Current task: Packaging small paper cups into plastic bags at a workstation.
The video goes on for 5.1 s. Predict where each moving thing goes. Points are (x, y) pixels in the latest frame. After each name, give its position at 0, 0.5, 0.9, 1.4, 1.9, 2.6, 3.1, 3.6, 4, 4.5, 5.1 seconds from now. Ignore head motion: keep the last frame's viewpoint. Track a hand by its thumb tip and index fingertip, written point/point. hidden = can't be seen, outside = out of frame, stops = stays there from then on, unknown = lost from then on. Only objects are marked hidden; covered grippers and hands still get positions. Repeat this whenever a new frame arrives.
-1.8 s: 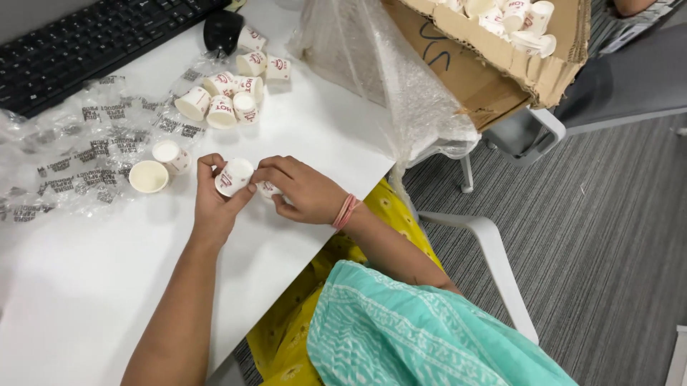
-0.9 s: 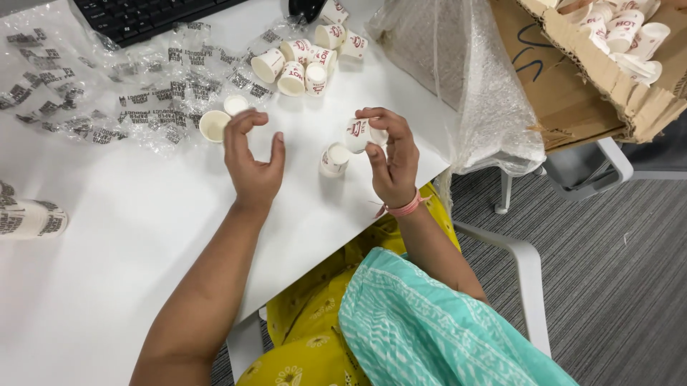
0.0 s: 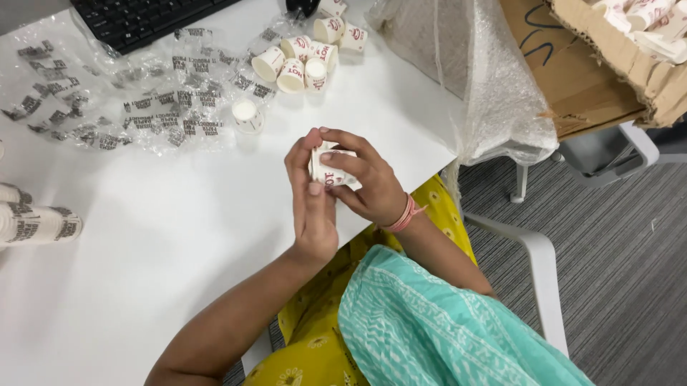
stack of white paper cups: hidden hidden hidden (335, 158) (316, 164) (309, 165) stops
white paper cup with red print: (334, 166) (360, 159) (395, 132) (337, 152) hidden hidden hidden hidden hidden hidden hidden
white paper cup with red print: hidden hidden (344, 155) (282, 137) (318, 149) (308, 161) hidden hidden hidden hidden hidden
white paper cup with red print: (247, 116) (247, 116) (247, 116) (247, 116) (247, 116) (254, 122) (315, 148) (350, 152) (381, 134) (381, 133) (346, 148)
white paper cup with red print: hidden hidden hidden hidden hidden hidden hidden (318, 163) (313, 144) (313, 148) (311, 159)
left hand: (305, 182)/(307, 136) (357, 186)/(340, 144) (345, 175)/(327, 139) (294, 151)/(269, 124) (326, 166)/(313, 138) (265, 135)/(237, 107) (324, 162)/(299, 131) (349, 179)/(328, 139) (325, 159)/(306, 129) (326, 166)/(303, 132) (322, 193)/(287, 120)
right hand: (323, 190)/(324, 156) (373, 177)/(364, 134) (398, 150)/(401, 119) (323, 169)/(335, 143) (317, 177)/(327, 116) (307, 186)/(301, 153) (323, 184)/(337, 130) (357, 161)/(354, 134) (389, 141)/(389, 113) (391, 136)/(389, 110) (340, 158)/(346, 128)

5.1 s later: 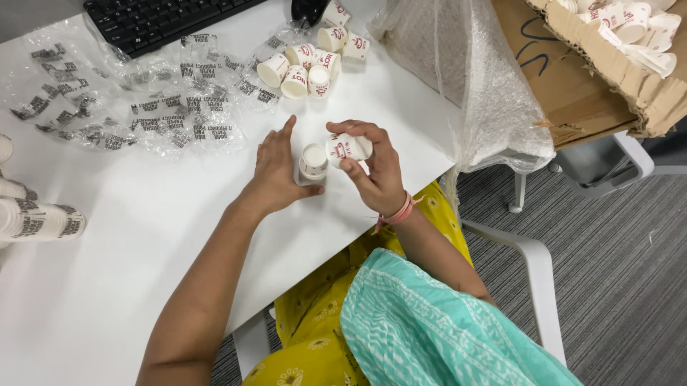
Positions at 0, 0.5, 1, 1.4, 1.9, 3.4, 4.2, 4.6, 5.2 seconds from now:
stack of white paper cups: (312, 166) (312, 166) (312, 166) (312, 166) (302, 161) (287, 164) (290, 159) (289, 159) (297, 148)
white paper cup with red print: (348, 148) (320, 158) (318, 156) (318, 156) (312, 153) hidden hidden hidden hidden
white paper cup with red print: (319, 81) (319, 81) (319, 81) (316, 96) (331, 118) (297, 159) (298, 153) hidden hidden
white paper cup with red print: (356, 48) (356, 48) (356, 48) (356, 48) (356, 48) (343, 64) (338, 133) (302, 149) (300, 151)
left hand: (324, 194)/(291, 120) (318, 197)/(285, 114) (313, 202)/(293, 119) (326, 185)/(305, 122) (323, 174)/(313, 135) (322, 171)/(310, 145) (325, 170)/(309, 141) (320, 175)/(308, 141) (323, 180)/(295, 119)
right hand: (342, 158)/(349, 129) (322, 163)/(321, 120) (321, 114)/(318, 75) (315, 113)/(321, 94) (340, 124)/(349, 108) (346, 92)/(347, 67) (348, 139)/(345, 113) (312, 161)/(306, 128) (328, 59)/(332, 33)

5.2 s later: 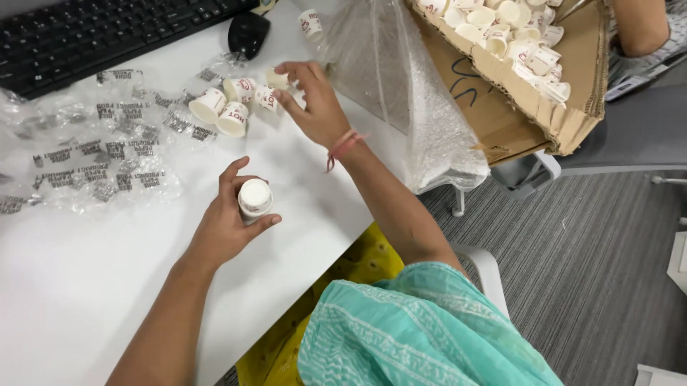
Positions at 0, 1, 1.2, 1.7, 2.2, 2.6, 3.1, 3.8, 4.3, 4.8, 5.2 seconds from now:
white paper cup with red print: (310, 24) (285, 89) (299, 115) (291, 181) (260, 199) (257, 200) hidden hidden hidden hidden hidden
white paper cup with red print: (277, 78) (277, 78) (277, 78) (277, 78) (277, 155) (280, 179) (261, 197) hidden hidden hidden hidden
white paper cup with red print: (265, 98) (265, 98) (265, 98) (265, 98) (265, 98) (265, 98) (255, 153) (269, 184) (265, 193) (266, 195) hidden
white paper cup with red print: (232, 119) (232, 119) (232, 119) (232, 119) (232, 119) (232, 119) (232, 119) (232, 119) (231, 137) (283, 168) (267, 194)
left hand: (281, 219)/(244, 160) (280, 220)/(257, 167) (281, 217)/(258, 165) (277, 209)/(260, 176) (283, 220)/(266, 180) (281, 219)/(263, 179) (282, 219)/(268, 181) (281, 218)/(267, 185) stops
right hand: (273, 98)/(275, 73) (280, 99)/(274, 71) (290, 123)/(302, 93) (287, 190)/(285, 159) (279, 166)/(274, 135) (281, 184)/(272, 147) (273, 163)/(260, 139) (290, 195)/(259, 184) (256, 158)/(226, 121) (280, 181)/(262, 154) (254, 179)/(241, 152)

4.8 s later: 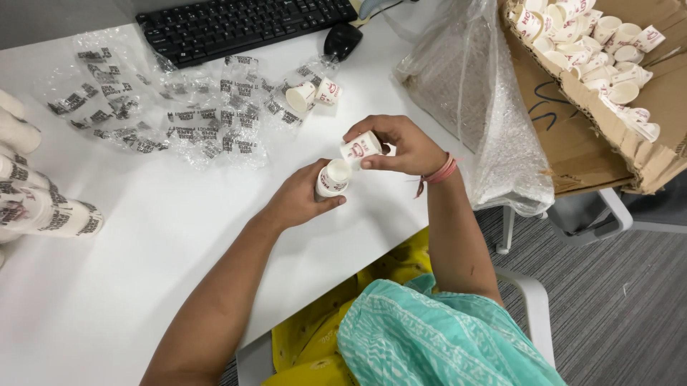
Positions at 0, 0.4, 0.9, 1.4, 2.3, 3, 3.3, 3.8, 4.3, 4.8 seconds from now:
white paper cup with red print: (361, 149) (335, 175) (336, 174) hidden hidden hidden hidden hidden hidden hidden
white paper cup with red print: (327, 92) (327, 92) (347, 97) (336, 179) (334, 169) hidden hidden hidden hidden hidden
white paper cup with red print: (301, 98) (301, 98) (301, 98) (301, 98) (374, 125) (331, 165) (332, 168) (332, 172) (334, 181) (334, 181)
left hand: (345, 202)/(337, 170) (344, 202)/(338, 170) (346, 203)/(337, 168) (345, 202)/(338, 169) (344, 199)/(335, 161) (337, 198)/(336, 167) (336, 200)/(332, 153) (345, 204)/(333, 149) (347, 208)/(338, 157) (347, 209)/(340, 161)
right hand: (356, 161)/(343, 135) (332, 157)/(323, 132) (340, 107)/(345, 80) (343, 197)/(330, 183) (369, 126)/(377, 106) (319, 185)/(323, 159) (328, 193)/(330, 152) outside outside (537, 17)/(549, 38)

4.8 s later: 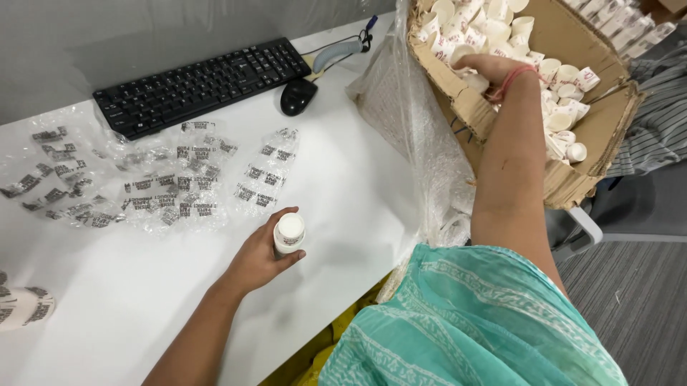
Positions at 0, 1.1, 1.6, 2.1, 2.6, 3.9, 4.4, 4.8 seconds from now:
white paper cup with red print: hidden (442, 23) (339, 142) (376, 155) (329, 227) (332, 219) (311, 221) (289, 231)
white paper cup with red print: hidden hidden hidden hidden hidden (292, 236) (237, 213) (246, 218)
white paper cup with red print: hidden (452, 93) (429, 120) (411, 141) (396, 159) stops
left hand: (306, 255)/(296, 210) (298, 256)/(290, 216) (300, 257)/(291, 214) (299, 256)/(288, 214) (305, 271)/(267, 206) (300, 261)/(285, 214) (256, 233)/(216, 202) (268, 234)/(227, 196)
right hand: (459, 64)/(474, 80) (441, 45)/(431, 1) (322, 158)/(331, 132) (366, 161)/(370, 148) (323, 242)/(329, 203) (342, 237)/(334, 201) (303, 235)/(306, 201) (281, 249)/(280, 211)

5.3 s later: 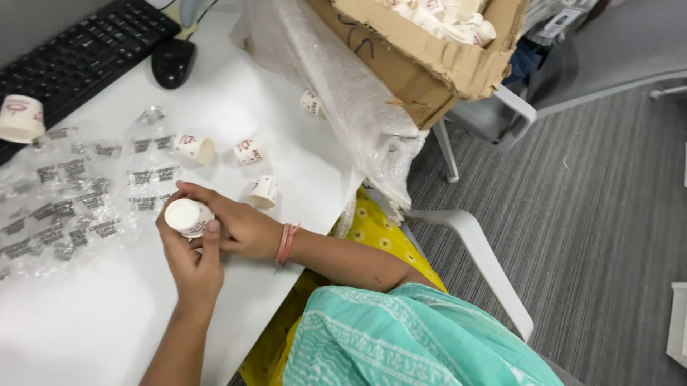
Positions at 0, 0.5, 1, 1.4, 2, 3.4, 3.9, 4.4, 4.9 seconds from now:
stack of white paper cups: (202, 219) (199, 211) (214, 208) (226, 212) stops
white paper cup with red print: (189, 218) (194, 204) (211, 203) (219, 202) (219, 202) hidden hidden hidden hidden
white paper cup with red print: (263, 192) (272, 177) (279, 163) (285, 153) (279, 143) (227, 178) stops
clear plastic bag with black print: (151, 163) (151, 163) (151, 163) (150, 175) (107, 183) (179, 189) (183, 161) (182, 160) (220, 171)
left hand: (213, 221)/(179, 196) (219, 213)/(186, 192) (237, 222)/(206, 193) (171, 218)/(137, 197) (115, 211)/(90, 236) (206, 241)/(192, 244) (201, 212)/(198, 213) (199, 215)/(200, 215) (203, 224)/(204, 222)
right hand: (195, 244)/(183, 179) (254, 207)/(231, 180) (292, 201)/(272, 168) (263, 161)/(268, 124) (267, 148)/(272, 120) (261, 201)/(276, 209) (258, 178)/(267, 188) (259, 187)/(265, 195) (257, 200)/(261, 204)

